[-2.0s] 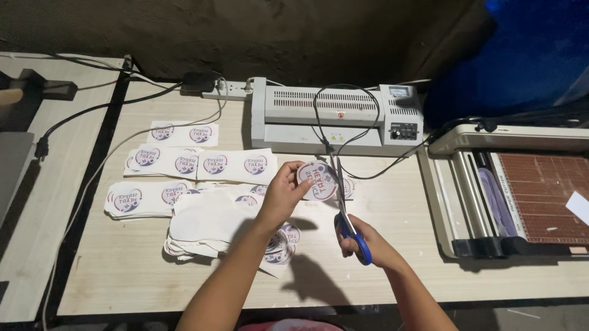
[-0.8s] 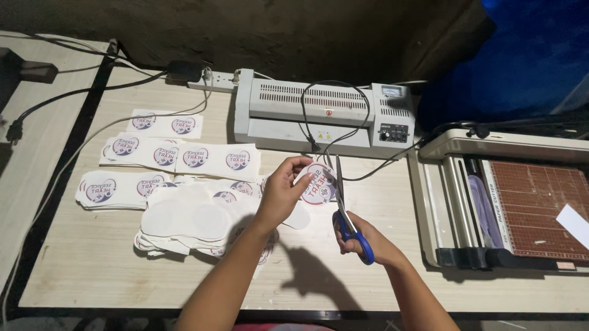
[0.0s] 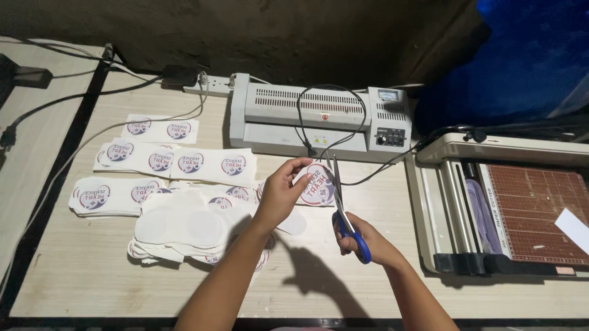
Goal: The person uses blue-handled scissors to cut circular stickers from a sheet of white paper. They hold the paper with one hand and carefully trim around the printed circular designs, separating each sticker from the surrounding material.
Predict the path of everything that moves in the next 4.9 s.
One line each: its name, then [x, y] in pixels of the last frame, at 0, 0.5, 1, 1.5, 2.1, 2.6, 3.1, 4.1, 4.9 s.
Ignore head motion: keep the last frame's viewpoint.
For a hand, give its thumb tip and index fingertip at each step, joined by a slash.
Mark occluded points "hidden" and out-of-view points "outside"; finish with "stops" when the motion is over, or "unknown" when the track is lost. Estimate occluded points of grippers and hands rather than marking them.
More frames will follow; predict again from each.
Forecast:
blue-handled scissors: [341, 210] [343, 209] [345, 211] [348, 215] [350, 224] [350, 227] [347, 224] [345, 228] [342, 227]
round logo sticker: [315, 185] [316, 183] [317, 185] [318, 191] [319, 201] [317, 203] [317, 202] [310, 205] [307, 205]
left hand: [311, 177]/[311, 162] [311, 174]/[314, 158] [316, 176]/[320, 160] [314, 179]/[316, 172] [315, 191]/[316, 183] [315, 190]/[318, 182] [314, 189]/[319, 182] [306, 190]/[310, 180] [307, 190]/[308, 176]
right hand: [342, 243]/[336, 231] [341, 243]/[339, 230] [343, 243]/[340, 233] [352, 251]/[344, 235] [353, 263]/[347, 243] [355, 266]/[347, 247] [347, 259]/[348, 246] [358, 266]/[343, 248] [346, 263]/[341, 245]

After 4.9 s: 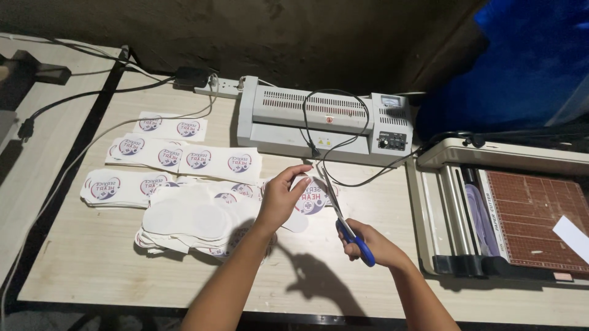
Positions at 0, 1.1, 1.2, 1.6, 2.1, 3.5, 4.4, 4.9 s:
blue-handled scissors: [341, 218] [379, 180] [386, 182] [375, 193] [332, 183] [336, 174] [322, 170] [292, 171]
round logo sticker: [308, 196] [348, 193] [360, 191] [362, 198] stops
round logo sticker with white paper margin: hidden [321, 187] [321, 187] [321, 187] [321, 187] [301, 183] [267, 123] [281, 131]
left hand: [309, 180]/[310, 168] [303, 189]/[306, 180] [296, 190]/[297, 184] [288, 198]/[288, 188] [284, 200]/[285, 188] [288, 181]/[288, 181] [276, 136]/[277, 136] [290, 140]/[293, 140]
right hand: [343, 250]/[340, 236] [361, 194]/[368, 192] [371, 191]/[378, 189] [378, 203]/[383, 200] [334, 200]/[337, 188] [318, 185]/[323, 180] [308, 187]/[308, 174] [283, 196]/[279, 176]

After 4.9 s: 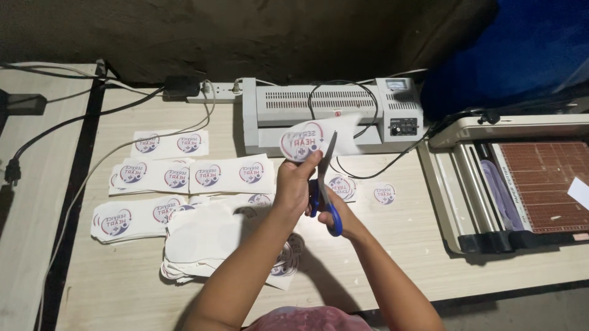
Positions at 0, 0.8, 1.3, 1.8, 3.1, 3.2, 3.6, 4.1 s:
blue-handled scissors: [323, 186] [330, 186] [330, 183] [333, 179] [341, 149] stops
round logo sticker with white paper margin: [303, 143] [307, 146] [308, 145] [310, 146] [314, 119] [314, 119] [313, 118] [319, 116]
left hand: [316, 153]/[318, 151] [319, 154]/[323, 149] [321, 153]/[324, 150] [322, 155]/[324, 151] [321, 130]/[326, 132] [321, 130]/[327, 132] [317, 129]/[323, 131] [316, 130]/[319, 130]
right hand: [322, 218]/[305, 190] [331, 221]/[310, 187] [326, 217]/[315, 196] [328, 212]/[318, 193] [336, 177]/[328, 167] [336, 176]/[328, 165] [332, 175]/[330, 168] [340, 177]/[333, 167]

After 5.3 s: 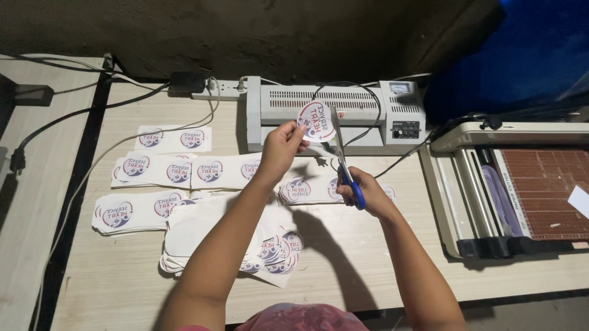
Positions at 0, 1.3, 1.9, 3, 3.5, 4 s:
blue-handled scissors: [343, 163] [391, 173] [332, 168] [344, 159] [379, 131] [395, 109]
round logo sticker with white paper margin: [317, 121] [379, 181] [383, 185] stops
white paper strip with round logos: [316, 190] [316, 190] [316, 190] [309, 172] [317, 149] [308, 131]
left hand: [304, 127]/[308, 137] [377, 201]/[379, 195] [305, 175]/[297, 163] [292, 162]/[292, 158] [290, 141]/[289, 132] [317, 139]/[316, 132]
right hand: [336, 188]/[339, 182] [394, 189]/[400, 183] [338, 182]/[341, 170] [337, 173]/[344, 165] [354, 145]/[362, 143] [363, 132]/[370, 126]

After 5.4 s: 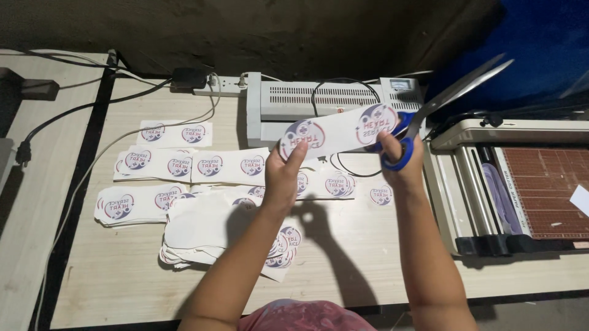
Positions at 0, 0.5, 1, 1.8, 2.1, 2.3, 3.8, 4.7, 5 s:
blue-handled scissors: [423, 115] [353, 175] [328, 181] [328, 173] [327, 172] [329, 172] [341, 171] [360, 179] [362, 179]
white paper strip with round logos: [339, 131] [327, 110] [345, 109] [340, 110] [344, 110] [345, 111] [357, 140] [340, 149] [358, 155]
left hand: [303, 144]/[304, 135] [300, 124]/[304, 115] [305, 132]/[308, 125] [309, 136]/[313, 132] [310, 137]/[313, 130] [311, 138]/[316, 133] [318, 138]/[321, 131] [332, 147]/[335, 142] [335, 150]/[335, 148]
right hand: [384, 134]/[386, 122] [345, 205]/[334, 179] [331, 218]/[306, 183] [326, 208]/[309, 185] [324, 208]/[309, 184] [327, 207]/[312, 183] [333, 202]/[330, 191] [359, 211]/[351, 197] [365, 211]/[352, 194]

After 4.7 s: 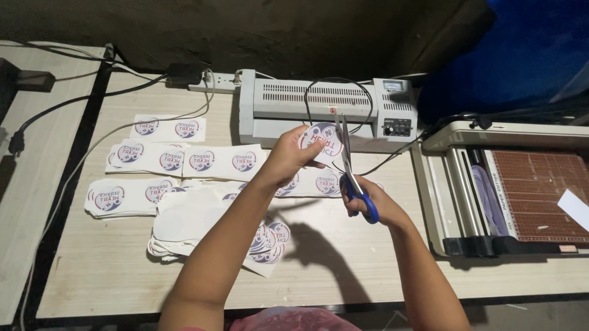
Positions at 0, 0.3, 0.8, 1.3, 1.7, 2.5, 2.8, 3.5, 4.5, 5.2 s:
blue-handled scissors: [351, 175] [353, 174] [353, 177] [349, 174] [348, 172] [370, 142] [365, 138] [403, 138] [401, 189] [389, 170]
white paper strip with round logos: [331, 144] [349, 150] [336, 151] [334, 147] [336, 145] [317, 173] [313, 186] [314, 186] [349, 205] [341, 168]
round logo sticker: hidden hidden hidden hidden hidden [330, 147] [336, 160] [361, 160] [375, 191] hidden
left hand: [323, 141]/[326, 137] [326, 145]/[327, 143] [327, 147]/[326, 145] [327, 157]/[327, 137] [326, 148]/[329, 144] [324, 157]/[326, 150] [329, 169]/[328, 161] [324, 161]/[326, 158] [342, 186]/[347, 182] [319, 154]/[318, 148]
right hand: [349, 205]/[342, 192] [354, 204]/[343, 190] [352, 205]/[345, 194] [351, 202]/[341, 192] [347, 199]/[341, 191] [347, 164]/[355, 151] [346, 155]/[352, 141] [377, 154]/[387, 152] [389, 191]/[398, 194] [370, 176]/[373, 177]

